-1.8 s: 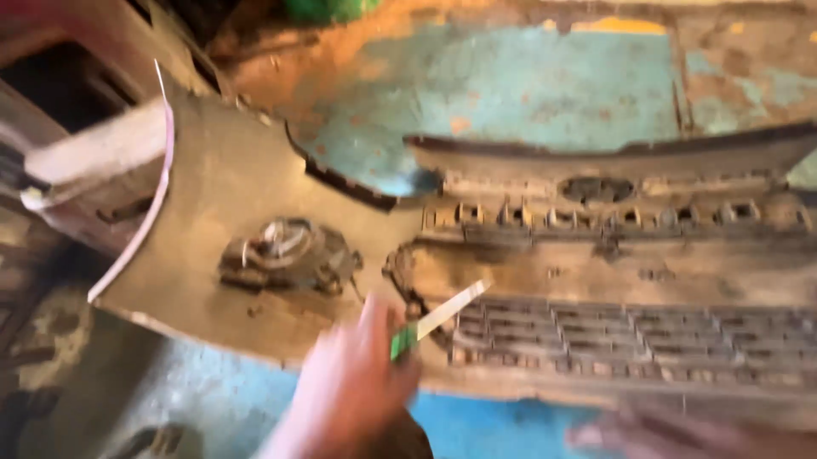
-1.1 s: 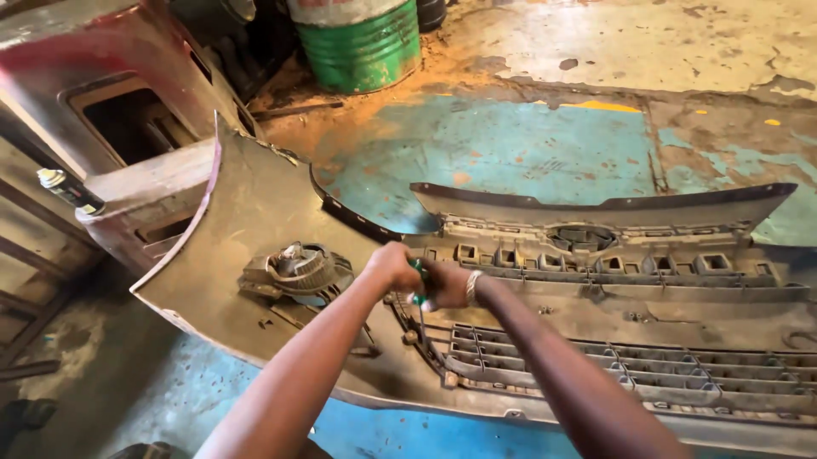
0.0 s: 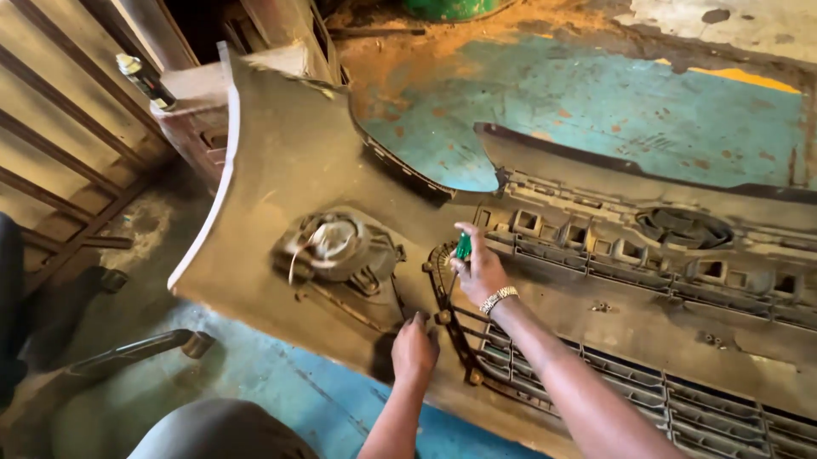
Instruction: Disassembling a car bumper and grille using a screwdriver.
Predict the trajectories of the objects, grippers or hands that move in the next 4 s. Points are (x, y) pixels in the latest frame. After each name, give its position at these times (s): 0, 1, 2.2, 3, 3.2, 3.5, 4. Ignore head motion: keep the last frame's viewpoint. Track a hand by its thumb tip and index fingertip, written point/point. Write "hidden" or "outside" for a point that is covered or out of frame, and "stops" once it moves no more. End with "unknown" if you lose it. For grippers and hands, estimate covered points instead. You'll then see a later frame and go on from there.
green-handled screwdriver: (463, 247) (545, 230) (492, 247) (480, 256) (477, 261) (459, 273) (449, 264)
metal screwdriver shaft: hidden (406, 288) (393, 277) (396, 278) (396, 280) (394, 300) (440, 293)
left hand: (433, 330)/(427, 316) (418, 288)/(422, 287) (402, 274)/(394, 272) (404, 275)/(395, 274) (408, 275)/(401, 272) (414, 288)/(412, 286) (426, 295)/(431, 308)
right hand: (453, 261)/(458, 227) (527, 228)/(542, 218) (478, 253)/(486, 240) (469, 262)/(475, 250) (465, 263)/(471, 257) (455, 270)/(460, 271) (451, 275)/(440, 253)

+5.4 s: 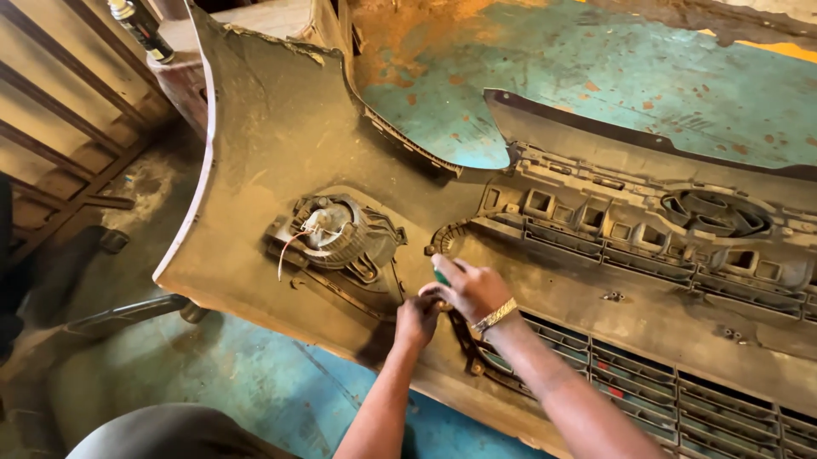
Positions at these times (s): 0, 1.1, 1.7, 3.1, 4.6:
left hand: (439, 305)/(438, 300) (437, 297)/(436, 295) (439, 300)/(437, 298) (447, 297)/(439, 292) (434, 281)/(434, 276)
right hand: (431, 289)/(433, 257) (437, 254)/(428, 272) (426, 280)/(439, 270) (438, 291)/(438, 290) (429, 286)/(425, 278)

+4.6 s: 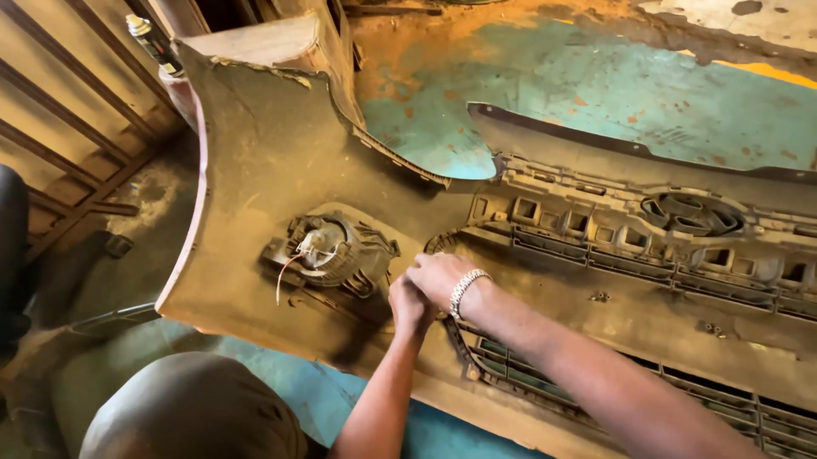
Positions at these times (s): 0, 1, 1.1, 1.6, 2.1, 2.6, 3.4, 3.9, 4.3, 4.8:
green-handled screwdriver: hidden hidden hidden hidden hidden hidden (440, 280) (451, 234) (441, 236) (438, 236)
metal screwdriver shaft: hidden hidden hidden hidden hidden hidden (435, 297) (435, 245) stops
left hand: (429, 285)/(429, 280) (434, 288)/(428, 278) (440, 287)/(435, 273) (437, 293)/(430, 290) (434, 302)/(434, 294) (440, 300)/(432, 286) (436, 313)/(434, 305) (430, 314)/(425, 314) (435, 328)/(430, 323) (436, 328)/(430, 324)
right hand: (424, 290)/(421, 282) (424, 298)/(420, 283) (425, 292)/(430, 279) (427, 287)/(429, 274) (425, 292)/(423, 284) (425, 296)/(426, 288) (453, 285)/(438, 271) (449, 239)/(447, 231) (444, 241)/(444, 235) (440, 242)/(444, 237)

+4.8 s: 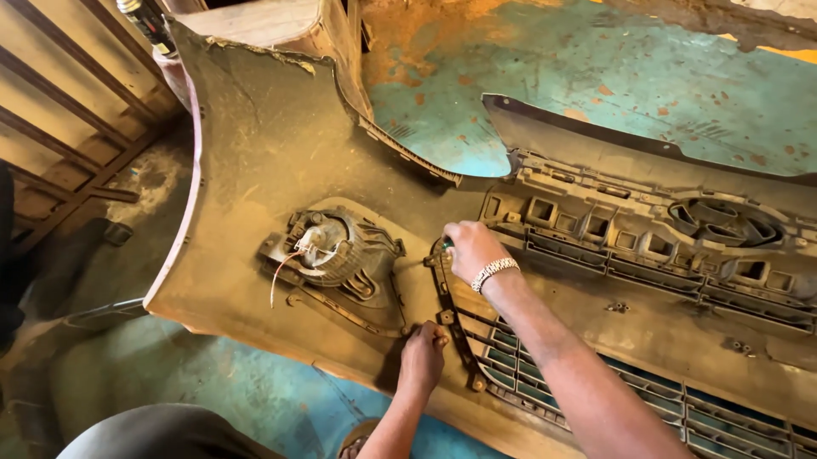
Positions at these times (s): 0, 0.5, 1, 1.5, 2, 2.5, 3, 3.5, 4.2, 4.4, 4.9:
green-handled screwdriver: (448, 242) (450, 242) (441, 250) hidden hidden hidden hidden hidden (452, 202) (443, 211) (421, 231)
left hand: (443, 338)/(437, 333) (442, 339)/(436, 335) (443, 341)/(437, 335) (444, 344)/(444, 328) (446, 271)/(431, 256) (512, 430)/(491, 382) unknown
right hand: (450, 249)/(454, 243) (453, 249)/(456, 243) (448, 261)/(443, 249) (430, 239)/(431, 233) (423, 248)/(422, 244) (443, 213)/(445, 228) (423, 209)/(422, 207) (414, 216)/(410, 219) (441, 188)/(441, 190) (425, 206)/(423, 219) (423, 207)/(424, 229)

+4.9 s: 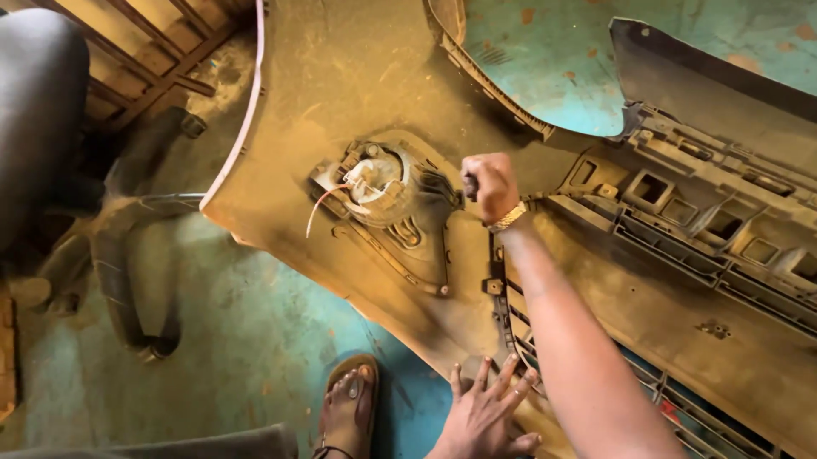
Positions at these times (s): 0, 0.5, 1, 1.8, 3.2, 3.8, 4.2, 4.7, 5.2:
green-handled screwdriver: (470, 186) (465, 182) (456, 189) (483, 160) hidden hidden hidden (460, 177) (484, 192)
left hand: (538, 444)/(532, 374) (538, 441)/(529, 372) (537, 447)/(527, 381) (531, 448)/(525, 373) (480, 317)/(478, 306) (433, 317)/(437, 305) (317, 360)/(315, 358) (333, 290)/(326, 275) (476, 172)/(469, 170)
right hand: (478, 158)/(474, 184) (472, 149)/(473, 176) (463, 157)/(464, 185) (483, 141)/(472, 154) (472, 191)/(486, 182) (479, 190)/(482, 184) (472, 196)/(469, 184) (450, 194)/(469, 178) (510, 196)/(517, 184)

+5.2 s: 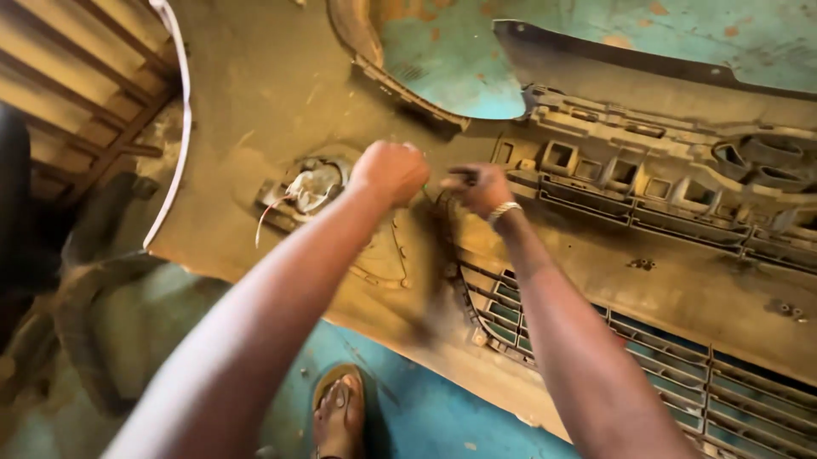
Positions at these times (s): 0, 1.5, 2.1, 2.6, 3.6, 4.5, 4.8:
green-handled screwdriver: (419, 186) (419, 191) (413, 198) (406, 204) (423, 208) (395, 219) hidden
metal screwdriver shaft: (429, 198) (433, 203) (431, 207) (426, 209) (434, 213) (421, 217) hidden
left hand: (407, 169)/(402, 170) (410, 194)/(405, 189) (403, 209)/(395, 196) (409, 203)/(390, 205) (410, 195)/(405, 198) (392, 209)/(362, 219) (229, 381)/(169, 406)
right hand: (444, 186)/(449, 174) (488, 243)/(494, 229) (489, 243)/(495, 229) (486, 247)/(493, 228) (479, 246)/(486, 230) (450, 211)/(440, 208) (462, 211)/(457, 203)

